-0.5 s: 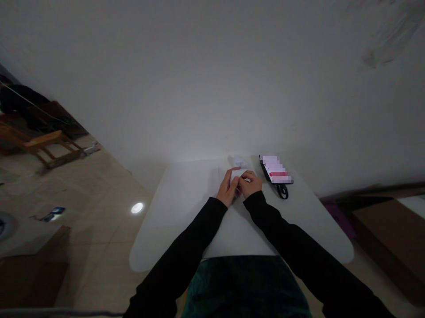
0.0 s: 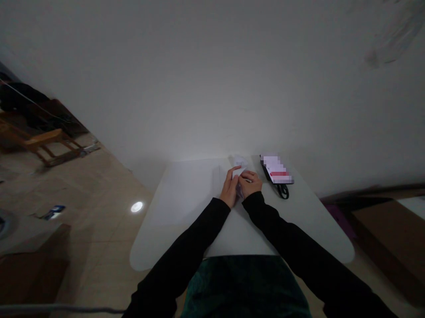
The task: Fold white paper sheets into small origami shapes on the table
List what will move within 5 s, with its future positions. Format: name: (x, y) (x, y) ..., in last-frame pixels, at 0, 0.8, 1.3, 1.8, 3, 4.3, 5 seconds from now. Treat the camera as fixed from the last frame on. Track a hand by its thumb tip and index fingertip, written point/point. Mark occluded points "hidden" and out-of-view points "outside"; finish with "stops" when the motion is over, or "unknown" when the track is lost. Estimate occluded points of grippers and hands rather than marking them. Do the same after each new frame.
left hand: (237, 175)/(242, 167) (235, 174)/(243, 170) (234, 174)/(240, 169) (223, 172)/(223, 165) (184, 183)/(164, 177) (183, 181)/(185, 177) (181, 181)/(181, 176)
right hand: (239, 176)/(239, 175) (239, 177)/(238, 179) (236, 178)/(236, 178) (229, 179)/(231, 178) (212, 205)/(213, 196) (211, 227)/(207, 217) (210, 217)/(205, 212)

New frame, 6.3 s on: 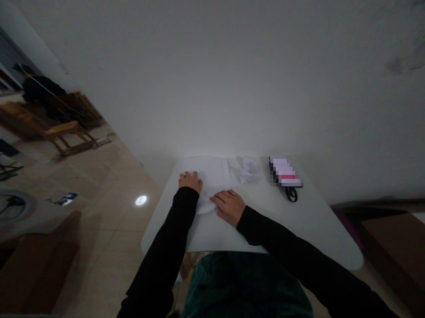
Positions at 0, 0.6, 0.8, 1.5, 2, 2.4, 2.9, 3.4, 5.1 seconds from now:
white paper sheet: (205, 192) (205, 192) (204, 193) (204, 194) (206, 193) (206, 194) (205, 191) (205, 192) (210, 205)
left hand: (200, 180)/(197, 175) (206, 210)/(213, 196) (206, 209)/(212, 198) (202, 214)/(213, 196) (214, 211)/(215, 202) (210, 210)/(216, 201) (213, 202)/(213, 200) (218, 193)/(214, 198) (187, 170)/(202, 169)
right hand: (220, 208)/(210, 201) (218, 206)/(216, 198) (219, 209)/(217, 199) (223, 197)/(220, 193) (221, 196)/(224, 192) (222, 196)/(224, 193) (221, 198)/(226, 195) (214, 199)/(217, 197) (225, 209)/(217, 178)

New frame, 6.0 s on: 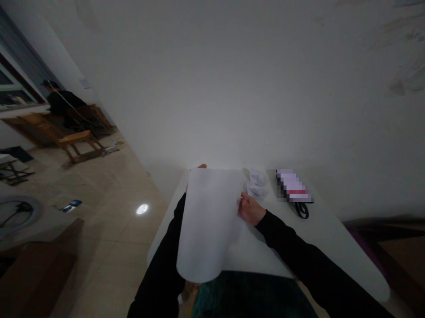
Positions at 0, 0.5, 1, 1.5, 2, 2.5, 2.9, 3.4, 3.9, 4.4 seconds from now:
white paper sheet: (210, 219) (227, 194) (233, 180) (238, 157) (222, 165) (217, 157) (230, 163) (237, 186) (222, 174) (228, 177)
right hand: (240, 203)/(231, 192) (260, 179)/(261, 178) (269, 176)/(278, 182) (272, 176)/(279, 186) (258, 181)/(262, 184) (254, 185)/(259, 186) (263, 178)/(271, 172) (268, 179)/(270, 179) (282, 169)/(259, 163) (251, 197)/(253, 170)

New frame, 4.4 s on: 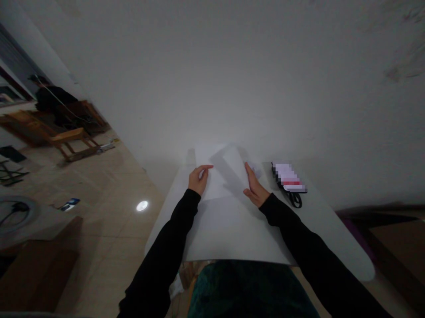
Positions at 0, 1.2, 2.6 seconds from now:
white paper sheet: (223, 170) (233, 179) (240, 177)
left hand: (206, 170)/(211, 167) (227, 176)/(226, 172) (231, 171)/(227, 163)
right hand: (245, 189)/(247, 163) (245, 178)/(250, 163) (244, 179)/(248, 173)

